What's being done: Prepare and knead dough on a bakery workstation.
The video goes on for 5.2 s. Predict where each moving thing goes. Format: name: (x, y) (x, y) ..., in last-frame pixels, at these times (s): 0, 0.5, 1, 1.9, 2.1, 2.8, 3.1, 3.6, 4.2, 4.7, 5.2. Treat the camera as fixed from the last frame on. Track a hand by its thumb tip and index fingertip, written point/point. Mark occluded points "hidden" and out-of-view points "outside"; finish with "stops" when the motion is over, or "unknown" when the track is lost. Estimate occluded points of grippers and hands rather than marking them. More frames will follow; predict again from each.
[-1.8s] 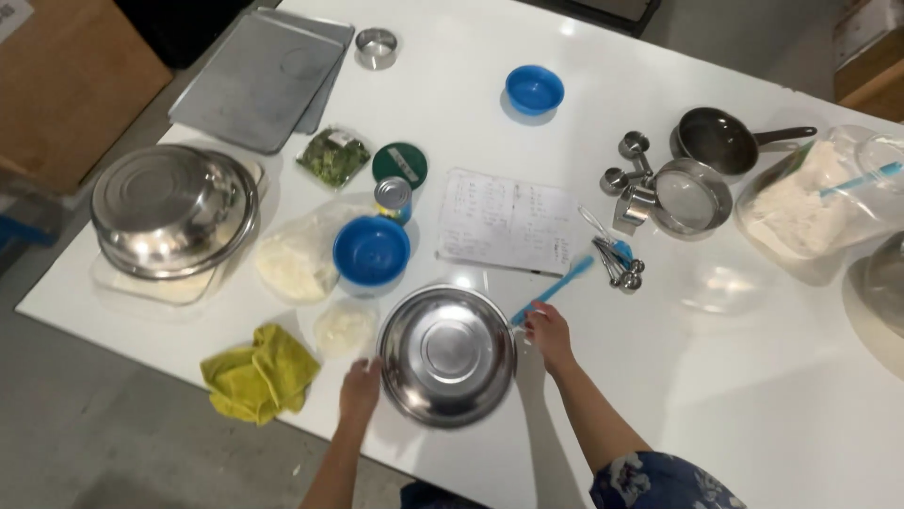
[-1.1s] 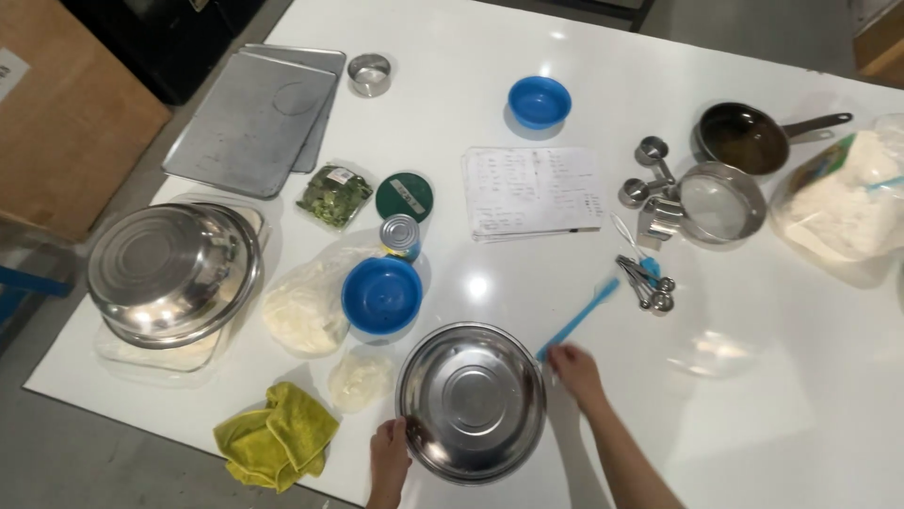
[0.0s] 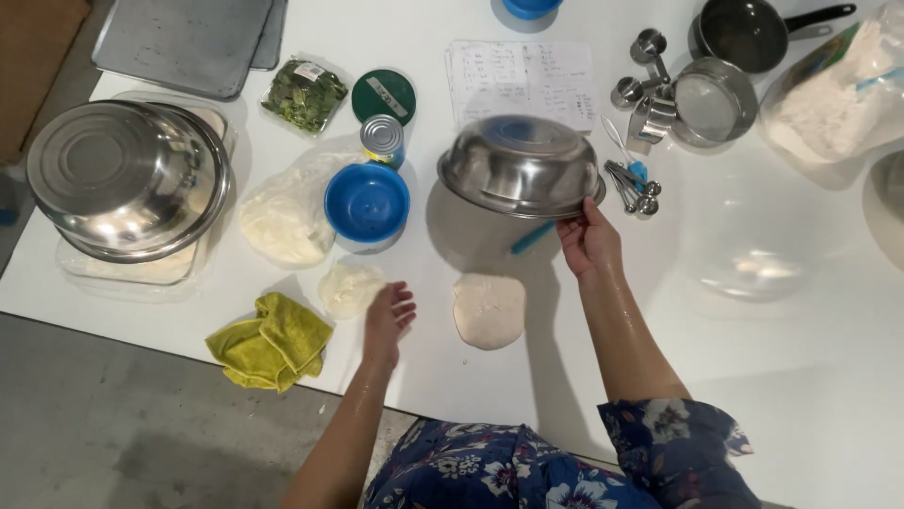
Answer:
upside-down shallow steel bowl: (521, 168) (479, 172) stops
piece of dough: (489, 310) (489, 310) (476, 310) (473, 311) (477, 307) (474, 306) (481, 319) (676, 302) (636, 364) (630, 351) (629, 352)
left hand: (387, 287)/(407, 286) (454, 297)/(457, 297) (467, 273)/(452, 269) (451, 263)/(446, 271) (458, 264)/(448, 243) (477, 267)/(462, 259) (499, 309)/(486, 313) (690, 314)/(668, 294) (645, 341)/(640, 308) (649, 402)/(658, 371) (660, 403)/(654, 375)
right hand: (591, 199)/(577, 197) (515, 231)/(516, 218) (519, 317)/(514, 314) (515, 304)/(510, 309) (522, 295)/(522, 291) (505, 285)/(497, 288) (512, 307)/(499, 309) (740, 316)/(726, 301) (728, 364)/(724, 352) (669, 397)/(676, 368) (680, 383)/(680, 363)

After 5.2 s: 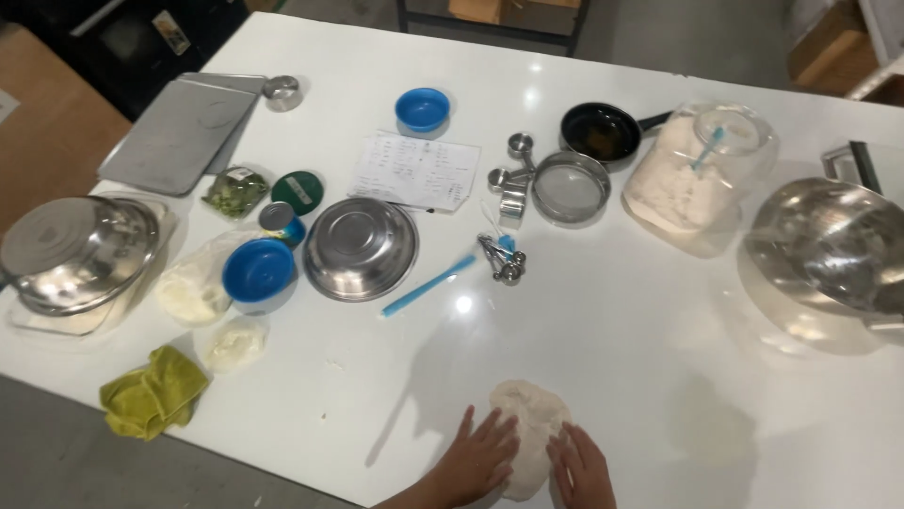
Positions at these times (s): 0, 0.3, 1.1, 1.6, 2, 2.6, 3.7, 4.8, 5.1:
clear plastic flour jar: (698, 173) (698, 173) (690, 161) (695, 242) (698, 260) stops
long blue flour spoon: (708, 148) (708, 148) (708, 148) (712, 239) (748, 227) (799, 275) outside hidden hidden
round metal sieve: (571, 188) (571, 188) (571, 188) (571, 188) (571, 188) (577, 223) (714, 406) (721, 461) (703, 474)
left hand: (510, 476)/(514, 447) (470, 424)/(464, 376) (444, 418)/(436, 400) (448, 409)/(440, 391) (562, 263)/(557, 233) (562, 262)/(553, 254) (641, 446)/(636, 407) (582, 426)/(594, 362) (530, 430)/(532, 369)
right hand: (556, 461)/(553, 437) (616, 393)/(621, 391) (690, 161)/(719, 146) (687, 235)/(702, 231) (762, 214)/(749, 224) (865, 285)/(838, 285) outside outside/(794, 500) outside

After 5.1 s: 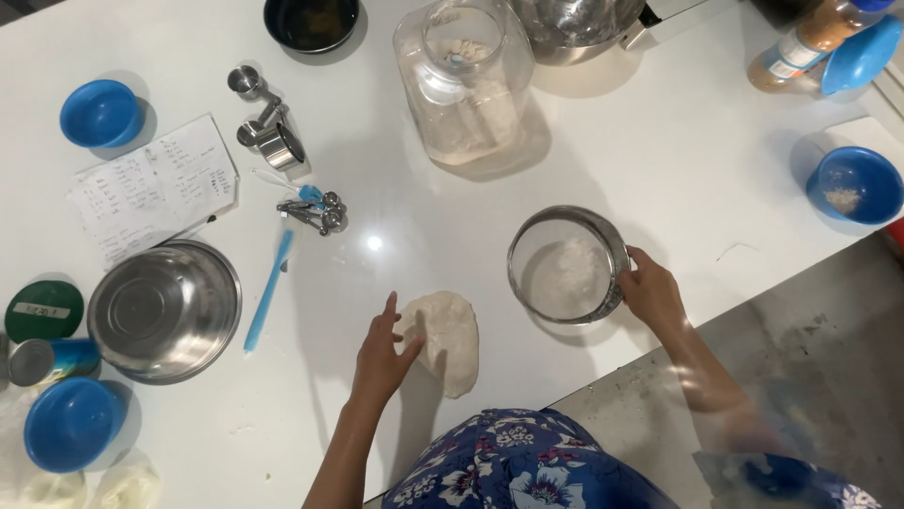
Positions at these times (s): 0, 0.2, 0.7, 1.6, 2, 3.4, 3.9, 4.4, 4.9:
piece of dough: (444, 339) (444, 339) (444, 339) (444, 339) (443, 342) (571, 273) (551, 267) (534, 262) (537, 238)
round metal sieve: (568, 264) (548, 261) (520, 248) (398, 215) stops
left hand: (423, 339)/(392, 291) (414, 349)/(380, 305) (415, 350)/(385, 311) (383, 252)/(380, 245) (406, 310)/(390, 304) (534, 298)/(532, 276) (489, 257)/(485, 238) (552, 282)/(547, 261) (548, 263)/(540, 247)
right hand: (622, 273)/(625, 250) (601, 268)/(604, 247) (576, 247)/(576, 219) (504, 261)/(518, 229) (489, 315)/(484, 292) (631, 272)/(609, 257) (601, 222)/(597, 209) (549, 256)/(539, 229) (556, 240)/(553, 233)

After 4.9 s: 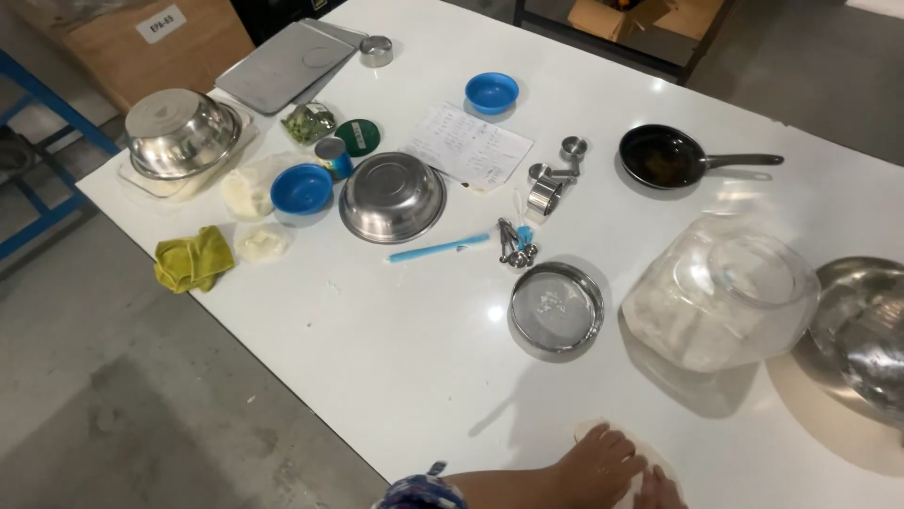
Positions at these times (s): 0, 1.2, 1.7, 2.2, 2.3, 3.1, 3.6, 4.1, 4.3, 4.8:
piece of dough: (629, 460) hidden hidden hidden hidden hidden (629, 501) stops
metal baking tray with ring mark: (285, 66) (285, 66) (285, 66) (285, 66) (285, 66) (287, 68) (299, 62) (245, 99) (278, 241) (330, 347)
small plastic bag of butter: (263, 242) (263, 242) (263, 242) (263, 242) (263, 242) (306, 249) (337, 255) (390, 317) (397, 353) (341, 331)
left hand: (616, 484)/(625, 465) (517, 471)/(531, 446) (339, 312)/(362, 297) (296, 279)/(307, 265) (280, 202)/(281, 191) (306, 117)/(279, 132) (259, 77)/(264, 84) (141, 120)/(162, 128) (193, 223)/(209, 238) (268, 318)/(289, 327)

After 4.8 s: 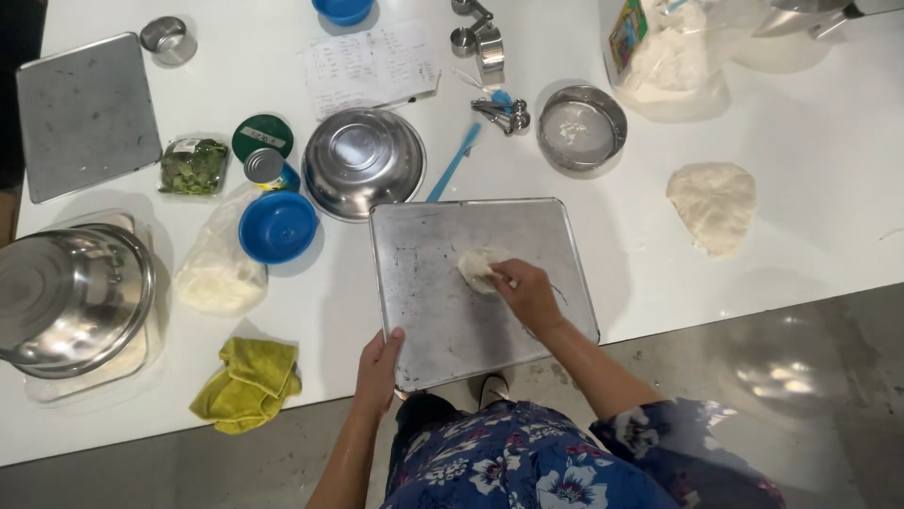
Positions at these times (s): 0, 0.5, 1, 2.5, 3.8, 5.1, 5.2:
metal baking tray with ring mark: (483, 290) (474, 293) (471, 294) (467, 288) (472, 283) (467, 280) (470, 290)
small plastic bag of butter: (482, 269) (512, 293) (495, 272) (442, 159) stops
left hand: (394, 331)/(408, 325) (390, 331)/(403, 328) (389, 338)/(402, 335) (374, 307)/(386, 306) (387, 311)/(394, 312) (381, 307)/(387, 313) (379, 313)/(384, 318)
right hand: (494, 277)/(495, 267) (525, 298)/(526, 299) (506, 272)/(498, 257) (412, 318)/(420, 283) (485, 279)/(486, 259) (425, 302)/(413, 279) (454, 277)/(439, 256)

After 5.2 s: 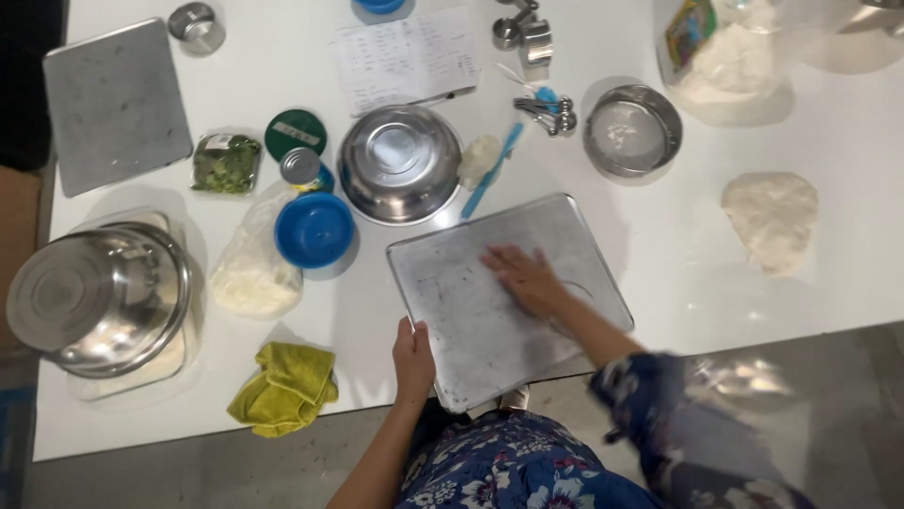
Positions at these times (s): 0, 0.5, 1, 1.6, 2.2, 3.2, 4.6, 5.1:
metal baking tray with ring mark: (508, 300) (500, 311) (497, 317) (483, 311) (483, 311) (483, 311) (485, 301) (491, 306)
small plastic bag of butter: (480, 160) (480, 160) (479, 160) (477, 179) (450, 273) (341, 308) stops
left hand: (418, 323)/(422, 328) (410, 346)/(410, 351) (389, 343)/(382, 338) (409, 296)/(408, 282) (458, 295)/(453, 281) (397, 355)/(378, 336) (424, 371)/(394, 320) (424, 372)/(396, 322)
right hand: (493, 286)/(476, 263) (439, 325)/(430, 302) (517, 159)/(491, 135) (491, 184)/(485, 191) (472, 268)/(464, 283) (499, 277)/(500, 257) (465, 384)/(448, 354) (499, 387)/(483, 361)

